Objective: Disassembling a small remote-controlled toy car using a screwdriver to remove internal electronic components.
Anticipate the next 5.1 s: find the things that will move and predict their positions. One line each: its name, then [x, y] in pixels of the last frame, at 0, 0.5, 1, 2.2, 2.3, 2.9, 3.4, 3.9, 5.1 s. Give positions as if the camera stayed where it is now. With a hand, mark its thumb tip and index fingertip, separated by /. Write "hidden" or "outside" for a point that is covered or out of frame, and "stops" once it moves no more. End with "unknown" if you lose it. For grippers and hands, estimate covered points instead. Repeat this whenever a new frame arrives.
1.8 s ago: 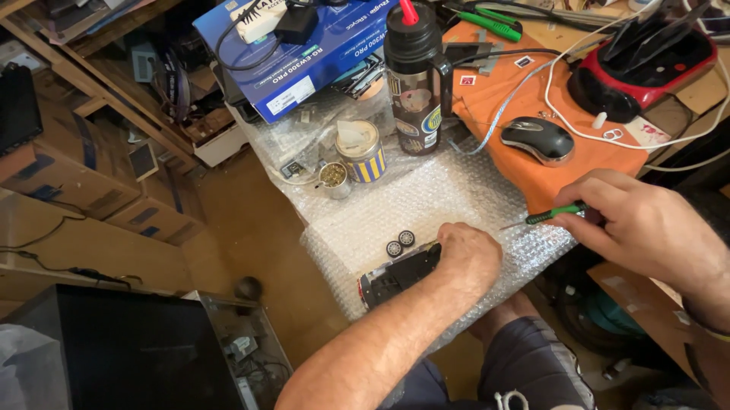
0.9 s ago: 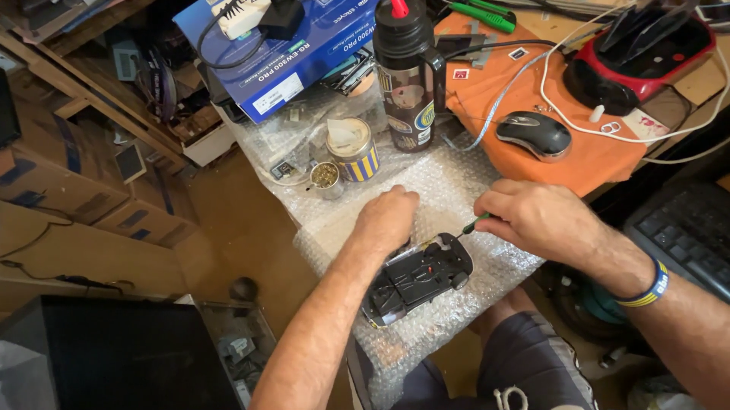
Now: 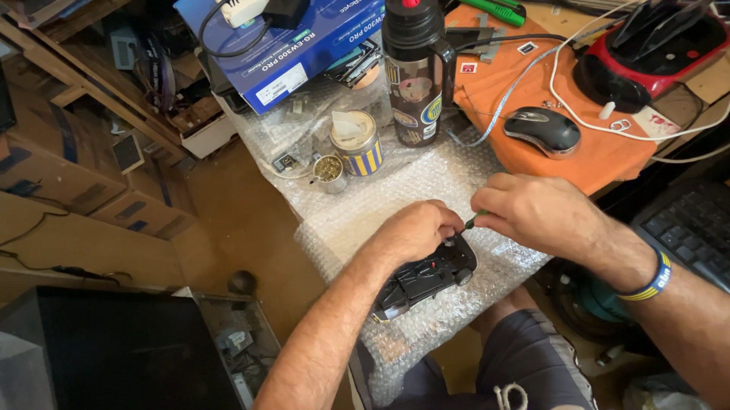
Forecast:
green and black screwdriver: [472, 222] [467, 222] [468, 223] [474, 213] [475, 213] [468, 222] [476, 215] [488, 216] [516, 230]
left hand: [453, 229]/[464, 231] [460, 232]/[465, 227] [457, 233]/[462, 230] [479, 235]/[466, 215] [476, 228]/[465, 217] [480, 236]/[468, 222] [461, 237]/[460, 232] [458, 231]/[456, 234] [388, 211]/[386, 215]
right hand: [477, 224]/[482, 211] [468, 222]/[474, 203] [469, 213]/[488, 204] [466, 215]/[474, 205] [470, 220]/[472, 205] [468, 215]/[476, 204] [481, 221]/[479, 200] [486, 226]/[491, 204] [533, 240]/[537, 226]

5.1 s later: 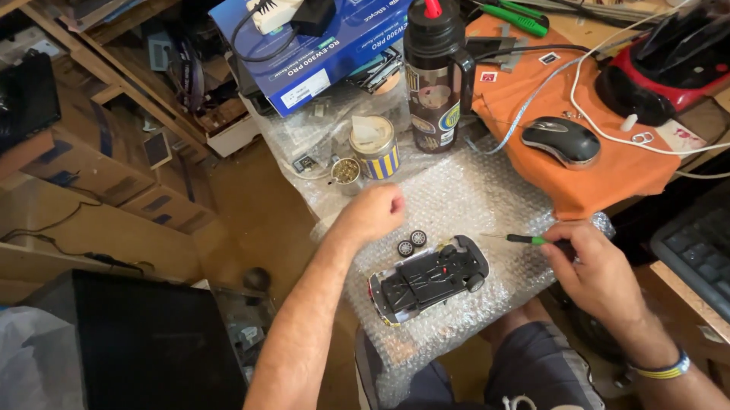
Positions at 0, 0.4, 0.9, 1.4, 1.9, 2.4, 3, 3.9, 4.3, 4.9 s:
green and black screwdriver: [529, 239] [527, 234] [525, 235] [531, 236] [534, 237] [532, 235] [531, 236] [510, 228] hidden hidden
toy car with black chassis: [429, 279] [429, 279] [429, 279] [429, 279] [429, 279] [429, 279] [429, 279] [440, 279] [444, 282] [446, 274]
left hand: [401, 215]/[400, 218] [389, 219]/[387, 222] [373, 221]/[373, 223] [382, 224]/[382, 224] [427, 214]/[423, 221] [430, 224]/[438, 217] [412, 205]/[407, 212] [431, 314]/[413, 263] [440, 315]/[422, 262] [444, 308]/[427, 271]
right hand: [547, 250]/[551, 236] [543, 244]/[547, 229] [539, 242]/[542, 230] [546, 242]/[547, 232] [547, 242]/[551, 233] [546, 240]/[549, 231] [545, 240]/[548, 230] [508, 254]/[511, 243] [467, 247]/[479, 238] [458, 243]/[475, 233]

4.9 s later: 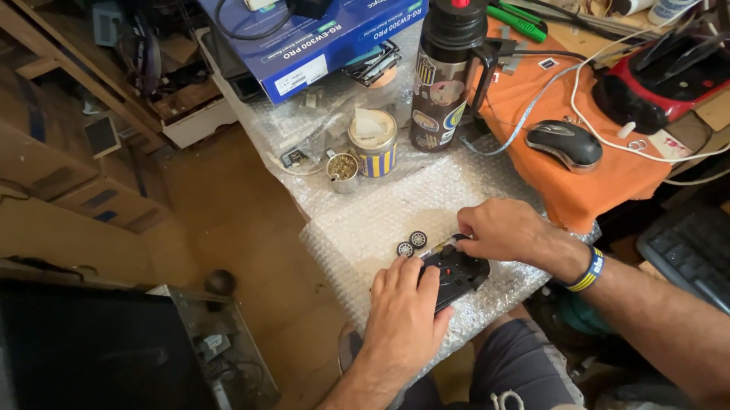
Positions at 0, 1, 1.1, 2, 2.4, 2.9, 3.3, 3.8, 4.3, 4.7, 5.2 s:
green and black screwdriver: hidden hidden hidden [500, 227] [500, 227] [512, 235] [522, 241] [527, 263] [518, 261] [517, 265] [510, 258]
toy car with black chassis: [443, 277] [437, 282] [438, 281] [437, 281] [443, 286] [442, 290] [443, 292] [436, 301] stops
curved black plastic bumper piece: [481, 263] [482, 276] [483, 276] [503, 260] [486, 215] [467, 206] stops
left hand: [452, 313]/[437, 276] [448, 318]/[437, 277] [448, 317]/[437, 276] [441, 318]/[435, 287] [438, 324]/[443, 298] [439, 326]/[443, 294] [449, 333]/[446, 296] [470, 261]/[489, 264] [457, 265]/[485, 271] stops
right hand: [459, 245]/[475, 235] [463, 247]/[469, 237] [466, 250]/[472, 235] [503, 239]/[510, 230] [480, 191]/[475, 188] [487, 220]/[487, 211] [533, 253]/[539, 242] [539, 270]/[540, 255] [527, 266]/[530, 253] [525, 270]/[527, 255] [515, 258]/[519, 243]

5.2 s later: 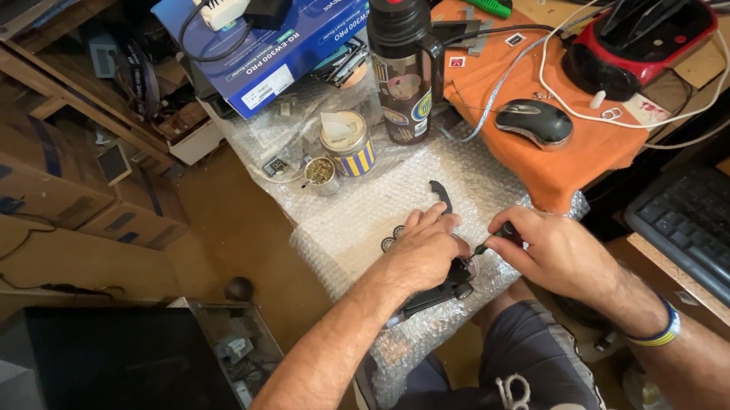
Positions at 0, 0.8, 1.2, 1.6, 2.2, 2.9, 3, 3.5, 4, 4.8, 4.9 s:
toy car with black chassis: [427, 293] [426, 293] [425, 293] [425, 294] [425, 293] [425, 293] [424, 294] [426, 294] [396, 274] stops
left hand: [438, 259]/[469, 261] [438, 253]/[469, 262] [436, 254]/[469, 261] [435, 255]/[468, 263] [433, 255]/[468, 264] [433, 256]/[467, 262] [435, 256]/[467, 263] [432, 260]/[466, 260] [462, 260]/[467, 259] [472, 276]/[470, 246] [478, 277]/[471, 247]
right hand: [492, 245]/[496, 229] [476, 251]/[514, 231] [479, 252]/[511, 231] [490, 260]/[501, 240] [496, 254]/[497, 247] [482, 251]/[511, 235] [484, 253]/[505, 243] [499, 251]/[494, 247] [485, 263]/[505, 242] [493, 259]/[500, 241] [496, 252]/[509, 246]

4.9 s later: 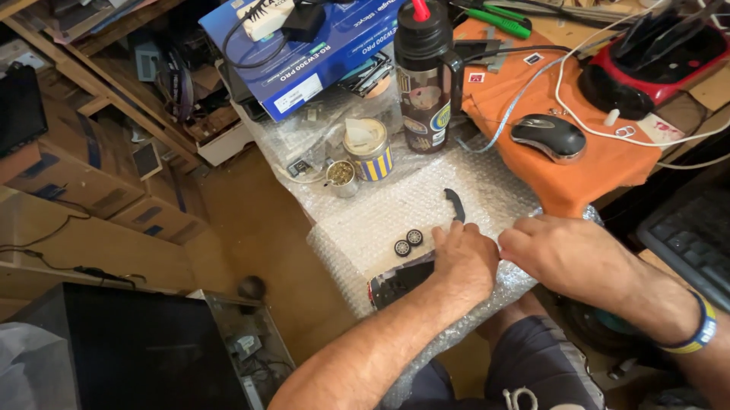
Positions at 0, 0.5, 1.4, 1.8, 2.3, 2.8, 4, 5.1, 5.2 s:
green and black screwdriver: [506, 251] [503, 253] [511, 251] [556, 242] [580, 252] [570, 255] [514, 246] [498, 247] [497, 244]
toy car with black chassis: [411, 277] [410, 277] [409, 276] [409, 279] [409, 280] [432, 286] [439, 290] stops
left hand: [491, 283]/[486, 253] [484, 286]/[484, 254] [484, 278]/[490, 261] [487, 287]/[485, 273] [480, 279]/[484, 272] [432, 202]/[433, 212] [459, 250]/[472, 245] [458, 253]/[476, 255] [459, 253]/[476, 255]
right hand: [511, 257]/[524, 253] [510, 257]/[521, 244] [522, 253]/[521, 242] [577, 248]/[574, 233] [601, 259]/[598, 245] [590, 260]/[586, 249] [529, 249]/[537, 236] [508, 252]/[516, 241] [501, 251]/[520, 237]

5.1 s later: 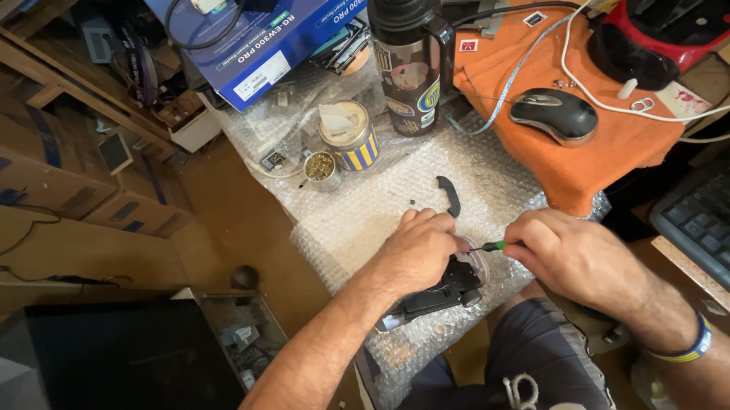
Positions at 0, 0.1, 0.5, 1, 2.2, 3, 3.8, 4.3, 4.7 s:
green and black screwdriver: [496, 245] [495, 242] [483, 238] [497, 230] [487, 233] hidden hidden [492, 231] [483, 241]
left hand: [452, 250]/[471, 250] [453, 250]/[471, 250] [441, 256]/[470, 254] [447, 249]/[461, 249] [465, 246]/[458, 245] [466, 231]/[454, 230] [468, 233]/[465, 240] [450, 249]/[460, 247] [447, 247]/[458, 252]
right hand: [507, 251]/[515, 238] [499, 251]/[520, 234] [485, 246]/[510, 230] [481, 245]/[518, 224] [486, 245]/[508, 225] [486, 225]/[502, 231] [477, 240]/[498, 228] [487, 248]/[509, 224] [497, 238]/[512, 230]

